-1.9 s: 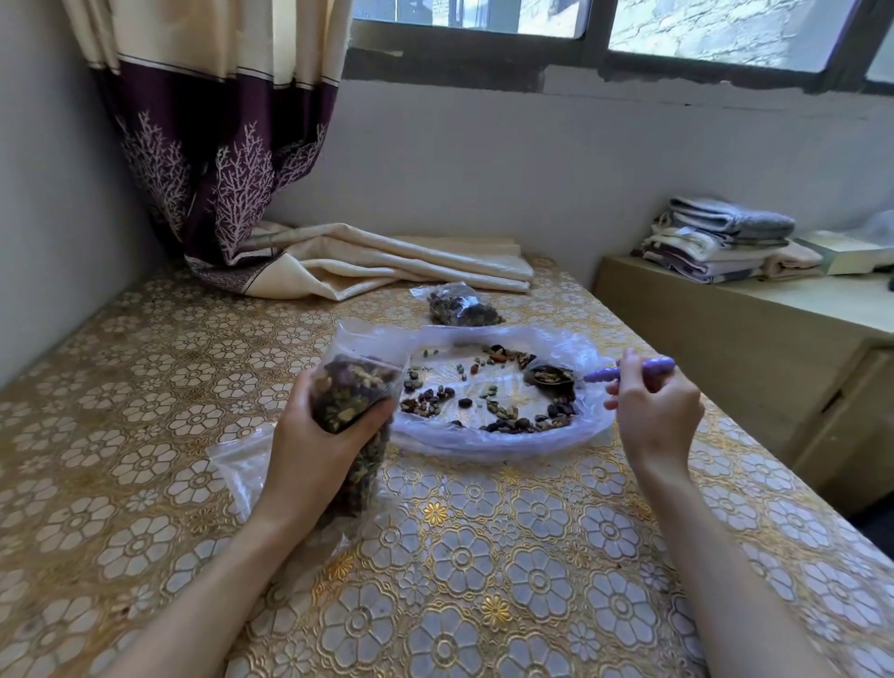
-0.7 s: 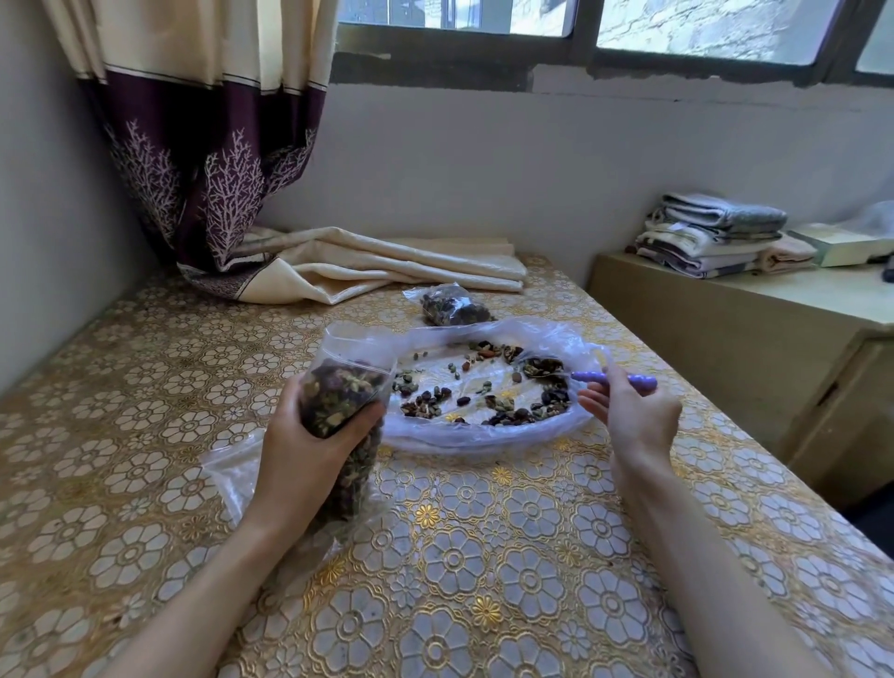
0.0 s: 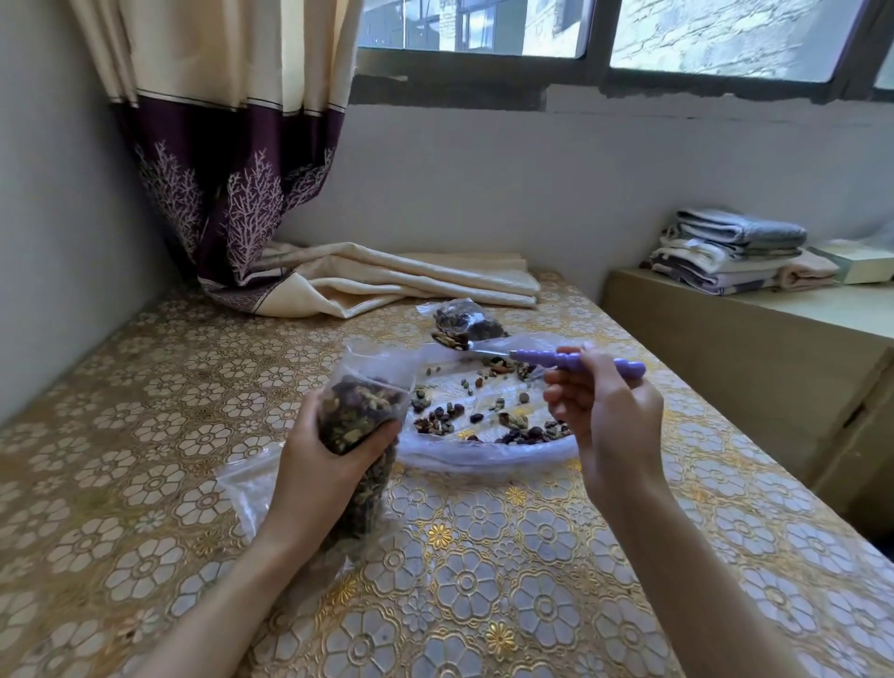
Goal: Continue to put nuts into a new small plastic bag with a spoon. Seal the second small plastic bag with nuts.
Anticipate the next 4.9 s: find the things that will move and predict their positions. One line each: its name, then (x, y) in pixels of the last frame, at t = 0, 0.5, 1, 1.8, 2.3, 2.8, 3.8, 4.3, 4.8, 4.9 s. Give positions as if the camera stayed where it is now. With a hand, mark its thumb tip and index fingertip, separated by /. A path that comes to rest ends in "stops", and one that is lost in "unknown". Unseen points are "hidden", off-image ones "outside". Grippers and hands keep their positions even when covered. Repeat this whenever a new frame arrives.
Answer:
purple-handled metal spoon: (531, 356) (454, 354) (577, 378) (570, 410) stops
small zip bag full of nuts: (363, 442) (357, 439) (345, 427) (392, 449) (390, 459) (392, 467) (405, 451) stops
left hand: (401, 433)/(363, 393) (399, 432)/(360, 395) (381, 414)/(343, 372) (429, 423)/(386, 378) (414, 488)/(398, 394) (422, 515)/(401, 425) (347, 397)/(357, 391) (357, 392)/(360, 393) (359, 393)/(363, 389) (360, 396)/(369, 389)
right hand: (582, 342)/(556, 357) (500, 355)/(478, 350) (620, 367)/(599, 381) (483, 389)/(466, 398) (415, 430)/(398, 410) (426, 418)/(412, 409) (451, 372)/(437, 371) (456, 371)/(452, 375) (455, 375)/(453, 381) (448, 380)/(448, 385)

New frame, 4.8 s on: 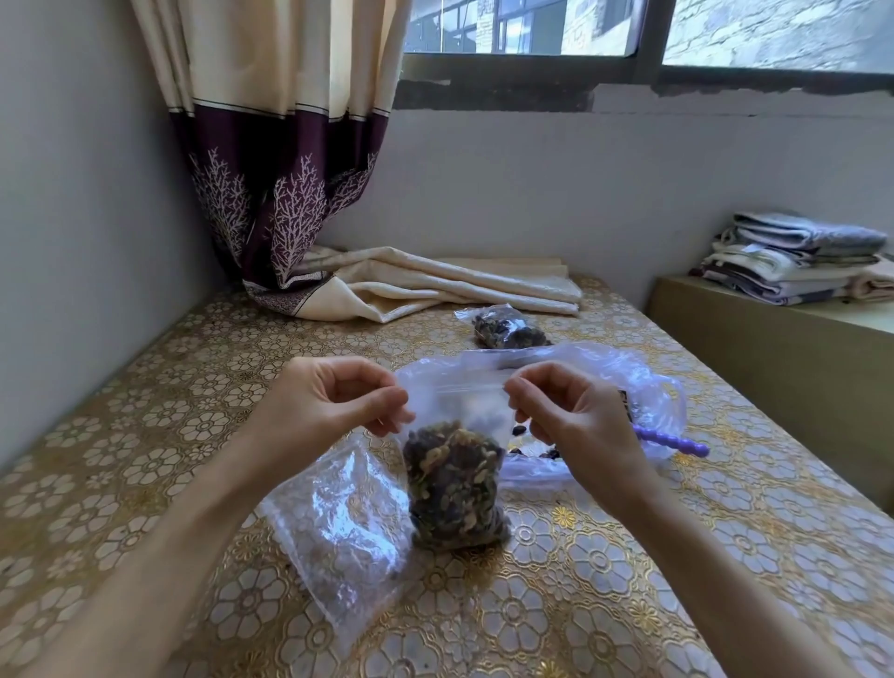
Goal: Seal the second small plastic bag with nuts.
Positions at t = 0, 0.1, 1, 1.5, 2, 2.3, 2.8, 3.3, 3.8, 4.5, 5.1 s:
left hand: (404, 403)/(407, 398) (405, 407)/(414, 399) (427, 407)/(427, 411) (446, 383)/(447, 379) (296, 349)/(302, 329) (398, 374)/(418, 381) (431, 410)/(434, 407) (446, 409)/(443, 411) (456, 411)/(451, 411) (441, 412)/(439, 412) (410, 411)/(406, 414)
right hand: (504, 387)/(502, 394) (496, 392)/(497, 397) (482, 394)/(484, 406) (473, 399)/(473, 411) (476, 401)/(473, 411) (478, 397)/(477, 404) (472, 401)/(470, 403) (465, 404)/(462, 405) (456, 408)/(454, 409) (469, 405)/(469, 408) (502, 391)/(496, 402)

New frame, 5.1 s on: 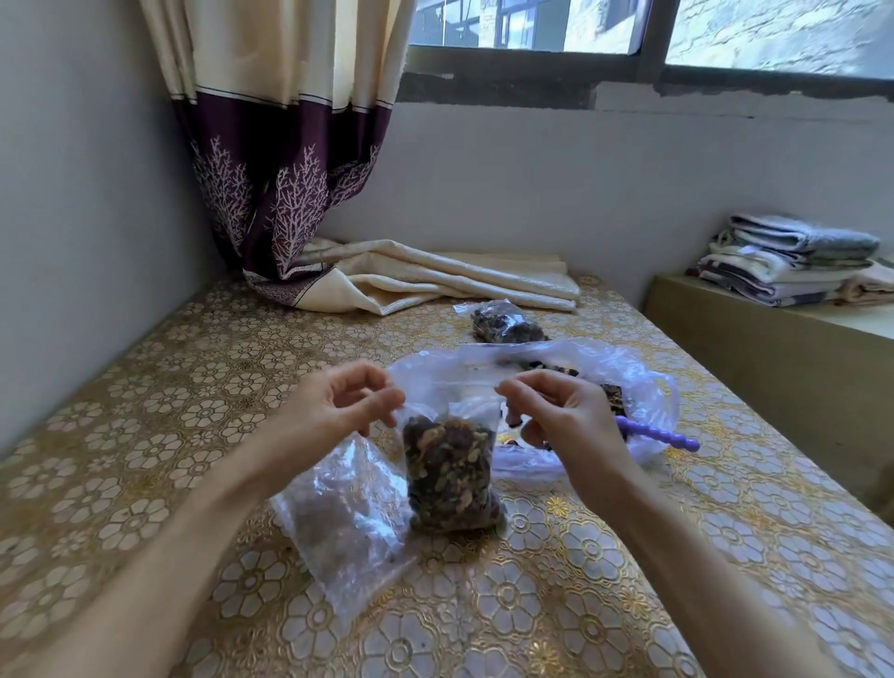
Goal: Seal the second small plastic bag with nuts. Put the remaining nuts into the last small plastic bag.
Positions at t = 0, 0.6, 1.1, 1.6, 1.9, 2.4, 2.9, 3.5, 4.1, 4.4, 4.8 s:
small zip bag full of nuts: (450, 456) (415, 405) (451, 276) (435, 328) (444, 327) stops
small clear zip bag: (349, 520) (349, 520) (349, 520) (340, 525) (322, 480) (415, 341) (420, 365) (418, 364) (428, 378) (429, 383) (393, 364)
left hand: (410, 400)/(405, 404) (399, 411)/(402, 386) (345, 440)/(333, 410) (346, 444)/(337, 436) (307, 397)/(309, 402) (405, 394)/(423, 357) (433, 419)/(446, 388) (438, 419)/(432, 402) (429, 432)/(440, 428) (410, 401)/(418, 403) (419, 418)/(408, 427)
right hand: (500, 383)/(494, 393) (406, 423)/(422, 349) (442, 280)/(468, 269) (435, 321)/(456, 327) (453, 328)/(460, 317) (419, 376)/(387, 379) (441, 402)/(414, 400) (436, 415)/(406, 402) (432, 424)/(436, 444) (433, 431)/(434, 450) (462, 398)/(462, 454)

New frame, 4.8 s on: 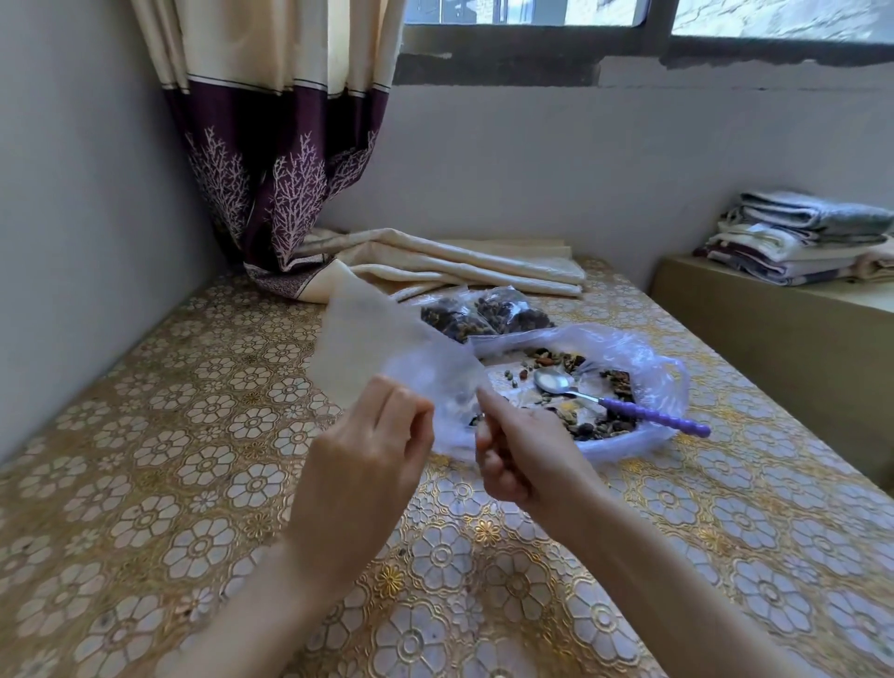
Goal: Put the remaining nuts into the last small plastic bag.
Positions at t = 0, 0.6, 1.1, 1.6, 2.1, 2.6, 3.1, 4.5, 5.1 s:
purple-handled metal spoon: (617, 405) (617, 405) (617, 405) (617, 405) (617, 405) (629, 408) (635, 388) (664, 399) (633, 380)
small clear zip bag: (398, 356) (391, 356) (401, 413) (409, 426) (413, 436) (414, 438) (421, 442) (422, 447) (412, 439)
left hand: (426, 410)/(415, 418) (468, 453)/(469, 408) (427, 452)/(440, 383) (459, 442)/(434, 373) (473, 471)/(442, 391) (470, 470)/(430, 390) (473, 475)/(437, 396) (472, 477)/(438, 392) (466, 463)/(424, 383)
right hand: (469, 388)/(470, 444) (476, 367)/(440, 375) (458, 430)/(435, 410) (425, 450)/(426, 391) (510, 384)/(501, 373) (660, 423)/(687, 415) (671, 375)/(658, 380) (691, 399)/(685, 398) (671, 378)/(663, 379)

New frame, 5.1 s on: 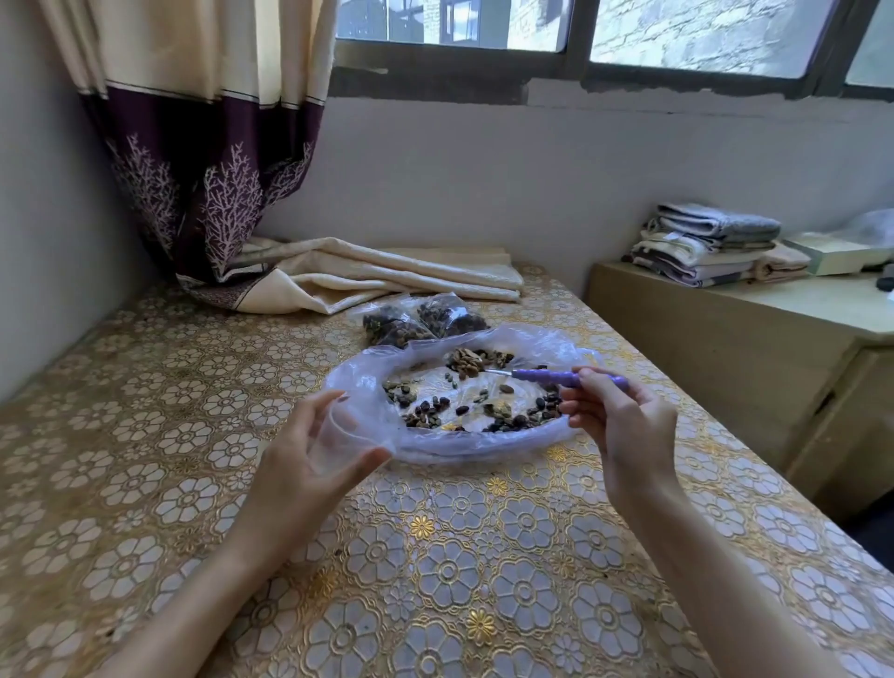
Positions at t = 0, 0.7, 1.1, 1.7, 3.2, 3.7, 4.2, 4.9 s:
purple-handled metal spoon: (534, 375) (389, 380) (537, 334) (583, 321) (551, 355) (444, 304) (324, 308) (576, 341)
small clear zip bag: (342, 442) (313, 438) (311, 431) (317, 430) (321, 433) stops
left hand: (389, 460)/(356, 388) (359, 425)/(331, 390) (354, 426)/(324, 374) (360, 442)/(329, 381) (369, 438)/(336, 384) (373, 442)/(341, 380) (362, 440)/(331, 378) (363, 438)/(334, 379)
right hand: (580, 372)/(573, 373) (473, 377)/(458, 367) (582, 301)/(573, 317) (610, 266)/(597, 275) (585, 318)/(570, 331) (492, 255)/(477, 274) (384, 241)/(383, 264) (630, 309)/(614, 314)

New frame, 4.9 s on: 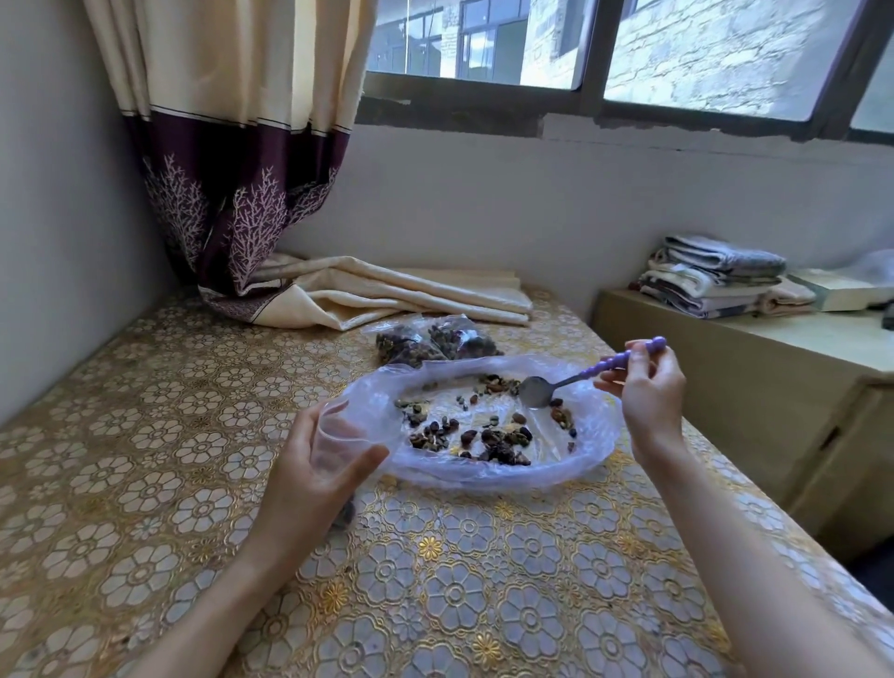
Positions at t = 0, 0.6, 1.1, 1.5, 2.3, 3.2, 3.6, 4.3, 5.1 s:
purple-handled metal spoon: (590, 372) (565, 410) (552, 415) (539, 383) (390, 365) (569, 386) (546, 407) (519, 407) (401, 370)
right hand: (641, 342)/(625, 346) (608, 366)/(593, 380) (599, 375)/(583, 393) (596, 348)/(576, 363) (432, 301)/(420, 325) (621, 361)/(606, 368) (590, 371)/(576, 383) (574, 376)/(551, 393) (453, 317)/(439, 335)

